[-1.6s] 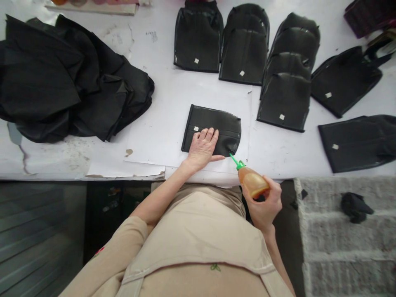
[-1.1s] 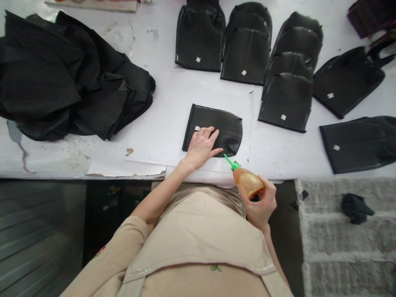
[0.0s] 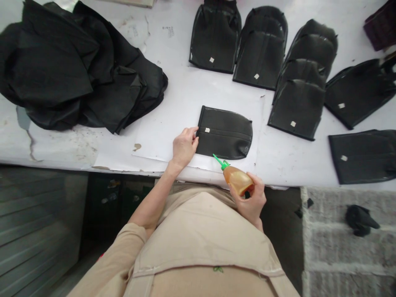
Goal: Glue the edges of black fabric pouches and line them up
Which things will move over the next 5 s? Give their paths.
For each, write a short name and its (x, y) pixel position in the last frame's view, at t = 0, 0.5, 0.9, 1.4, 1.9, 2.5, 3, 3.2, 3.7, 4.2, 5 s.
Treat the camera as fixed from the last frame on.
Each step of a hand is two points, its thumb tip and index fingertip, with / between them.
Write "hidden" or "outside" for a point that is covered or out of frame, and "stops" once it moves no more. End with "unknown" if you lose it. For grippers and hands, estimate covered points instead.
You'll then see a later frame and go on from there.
amber glue bottle with green nozzle: (237, 179) (229, 175) (222, 173) (241, 173) (281, 184) (338, 199) (372, 239) (374, 247) (365, 241) (362, 238) (363, 234)
black pouch with white sticker: (225, 134) (225, 134) (225, 134) (224, 135) (230, 138) (248, 146) outside outside (358, 162) (353, 164) (334, 157)
left hand: (195, 138)/(198, 129) (197, 140)/(200, 131) (198, 141)/(200, 131) (199, 139)/(199, 133) (205, 136)/(197, 140) (225, 147)/(226, 135) (393, 150)/outside (387, 157)/outside (327, 162)/(333, 152) (323, 167)/(327, 163) (312, 169)/(318, 171)
right hand: (229, 184)/(247, 174) (222, 181)/(238, 170) (217, 180)/(230, 167) (249, 170)/(241, 166) unknown

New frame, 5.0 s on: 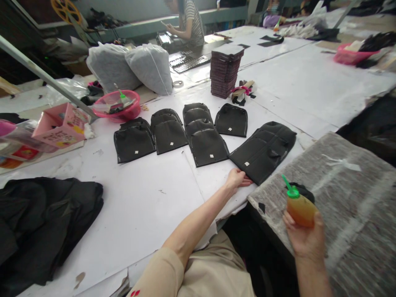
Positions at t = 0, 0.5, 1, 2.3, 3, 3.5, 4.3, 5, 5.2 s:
amber glue bottle with green nozzle: (300, 208) (273, 202) (215, 196) (203, 201) (205, 200) (204, 200) (205, 200) (210, 198) (225, 195)
black pouch with white sticker: hidden hidden hidden (134, 216) (137, 218) (144, 217) (139, 217) (110, 246) (174, 220)
thin black rounded fabric piece: hidden hidden hidden (132, 221) (137, 221) hidden hidden hidden (105, 228)
left hand: (247, 175)/(251, 175) (220, 201)/(215, 207) (87, 219)/(81, 214) (134, 239)/(139, 237) (150, 232)/(153, 235) (31, 273)/(25, 275) (100, 228)/(106, 226) (77, 235)/(90, 225) (157, 192)/(160, 197)
right hand: (314, 209)/(298, 202) (280, 200)/(274, 196) (216, 197)/(216, 192) (203, 198)/(205, 195) (206, 198)/(207, 194) (205, 198)/(206, 196) (206, 198)/(206, 195) (214, 195)/(212, 193) (231, 193)/(225, 190)

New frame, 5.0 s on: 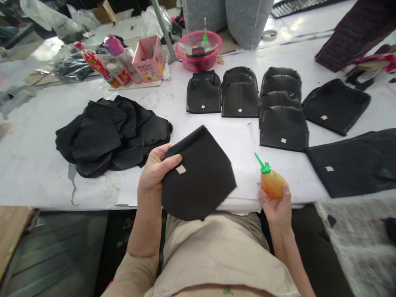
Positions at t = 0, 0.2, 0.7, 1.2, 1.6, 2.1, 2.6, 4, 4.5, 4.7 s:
amber glue bottle with green nozzle: (272, 182) (295, 188) (282, 189) (279, 176) (282, 171) (278, 163) (277, 162) (282, 171) (285, 180) (286, 185)
black pouch with white sticker: (198, 175) (236, 183) (223, 174) (231, 174) (230, 171) stops
left hand: (183, 154)/(182, 152) (226, 152)/(222, 157) (222, 154)/(218, 149) (231, 149)/(229, 145) (235, 160)/(235, 152) (235, 160)/(236, 152) stops
right hand: (284, 183)/(273, 178) (312, 191)/(293, 183) (292, 191)/(285, 186) (281, 176)/(285, 176) (278, 172)/(291, 172) (268, 164)/(285, 157) (268, 162)/(281, 155) (273, 172)/(288, 164) (277, 182)/(291, 172) (279, 188)/(293, 178)

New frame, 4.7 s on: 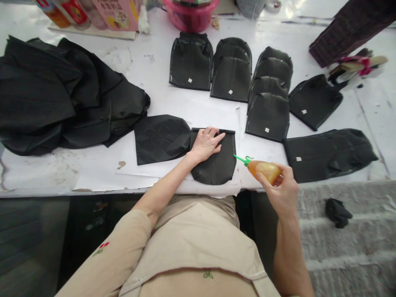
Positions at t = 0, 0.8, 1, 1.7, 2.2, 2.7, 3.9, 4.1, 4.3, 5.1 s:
amber glue bottle with green nozzle: (264, 172) (264, 178) (264, 180) (263, 183) (264, 190) (263, 196) (259, 199) (263, 199) (258, 198) (265, 200)
left hand: (219, 145)/(223, 135) (226, 176)/(225, 173) (224, 176)/(233, 170) (227, 176)/(226, 174) (227, 176)/(227, 174) (226, 177)/(227, 173) stops
right hand: (257, 174)/(270, 165) (257, 180)/(270, 172) (258, 182)/(271, 174) (257, 186)/(270, 178) (258, 191)/(271, 183) (258, 198)/(270, 190) (255, 203)/(266, 193) (257, 203)/(269, 193) (254, 201)/(265, 192) (260, 204)/(271, 194)

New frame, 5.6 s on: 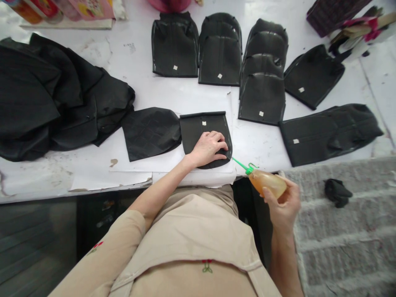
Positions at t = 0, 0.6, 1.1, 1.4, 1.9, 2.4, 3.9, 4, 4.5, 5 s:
amber glue bottle with green nozzle: (267, 183) (255, 184) (254, 184) (254, 184) (250, 183) (249, 183) (231, 183) stops
left hand: (225, 157)/(225, 150) (225, 156)/(225, 150) (225, 155)/(225, 150) (226, 155)/(226, 149) (229, 151)/(229, 146) (218, 153)/(222, 146) (211, 155)/(215, 149) stops
right hand: (261, 187)/(276, 178) (247, 187)/(263, 177) (247, 187)/(263, 178) (246, 188)/(262, 178) (244, 188)/(259, 178) (242, 188)/(257, 178) (226, 188)/(238, 176) stops

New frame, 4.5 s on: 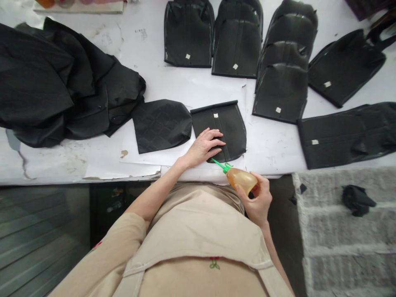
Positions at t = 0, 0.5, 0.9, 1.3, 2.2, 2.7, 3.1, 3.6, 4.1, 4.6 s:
amber glue bottle with green nozzle: (241, 180) (240, 180) (249, 184) (300, 185) (250, 180) (346, 198) (306, 192) (273, 188) (267, 186) (265, 188)
black pouch with white sticker: (219, 132) (219, 132) (219, 132) (219, 132) (221, 131) (223, 130) (228, 129) stops
left hand: (220, 150)/(224, 146) (219, 149)/(224, 146) (219, 147)/(223, 146) (208, 151)/(214, 149) (212, 150)/(217, 146) (215, 150)/(219, 146) (227, 152)/(227, 147) (236, 150)/(232, 144) stops
right hand: (234, 184)/(249, 174) (234, 185)/(249, 175) (251, 185)/(252, 178) (320, 188)/(284, 174) (244, 185)/(259, 174) (376, 209)/(319, 176) unknown

